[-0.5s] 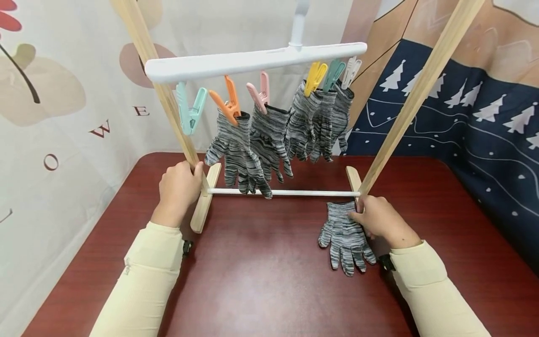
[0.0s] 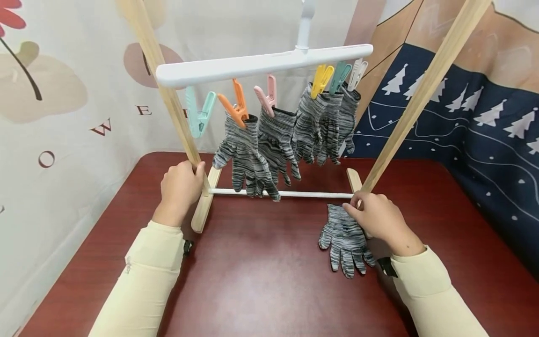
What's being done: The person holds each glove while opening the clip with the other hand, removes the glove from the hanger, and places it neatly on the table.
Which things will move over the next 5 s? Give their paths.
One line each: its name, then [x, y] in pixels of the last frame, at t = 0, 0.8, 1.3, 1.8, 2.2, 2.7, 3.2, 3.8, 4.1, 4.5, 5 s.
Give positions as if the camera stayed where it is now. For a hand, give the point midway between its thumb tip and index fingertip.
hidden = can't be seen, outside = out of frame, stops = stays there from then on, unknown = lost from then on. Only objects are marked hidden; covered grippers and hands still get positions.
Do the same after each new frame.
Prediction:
grey striped glove: [245, 154] [245, 154] [245, 154] [245, 154] [239, 162] [257, 171] [261, 185] [261, 184] [260, 183] [263, 181] [260, 186]
white plastic clip hanger: [278, 62] [278, 62] [278, 62] [278, 62] [278, 62] [286, 67] stops
orange clothes peg: [237, 106] [237, 106] [237, 106] [237, 106] [237, 106] [237, 106] [237, 106] [237, 106] [237, 106] [237, 106] [261, 133]
left hand: [191, 170] [199, 170] [187, 174] [188, 174] [189, 174] [189, 174] [189, 174] [173, 136] [180, 134] [228, 135] [245, 136]
right hand: [341, 210] [296, 187] [258, 169] [235, 149] [242, 165] [260, 178] [256, 167] [250, 167] [249, 168] [249, 166] [244, 171]

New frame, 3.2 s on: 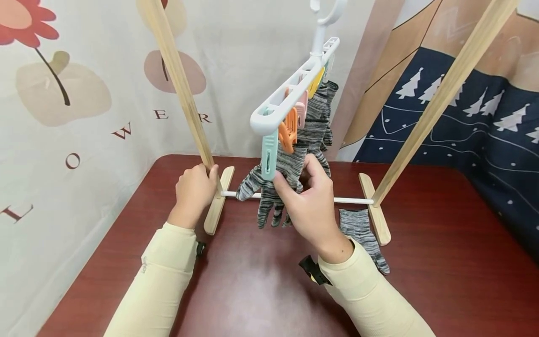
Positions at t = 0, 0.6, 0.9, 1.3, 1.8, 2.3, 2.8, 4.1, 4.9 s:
white plastic clip hanger: [303, 79] [305, 75] [305, 75] [305, 75] [303, 76] [301, 77] [296, 77] [277, 78] [265, 72]
orange clothes peg: [288, 132] [288, 132] [288, 132] [288, 132] [277, 136] [271, 138] [266, 135] [258, 133] [243, 118]
left hand: [205, 172] [191, 137] [199, 137] [245, 139] [261, 139] [264, 128] [265, 136] [253, 119] [207, 131]
right hand: [271, 168] [265, 169] [264, 169] [264, 168] [259, 172] [253, 174] stops

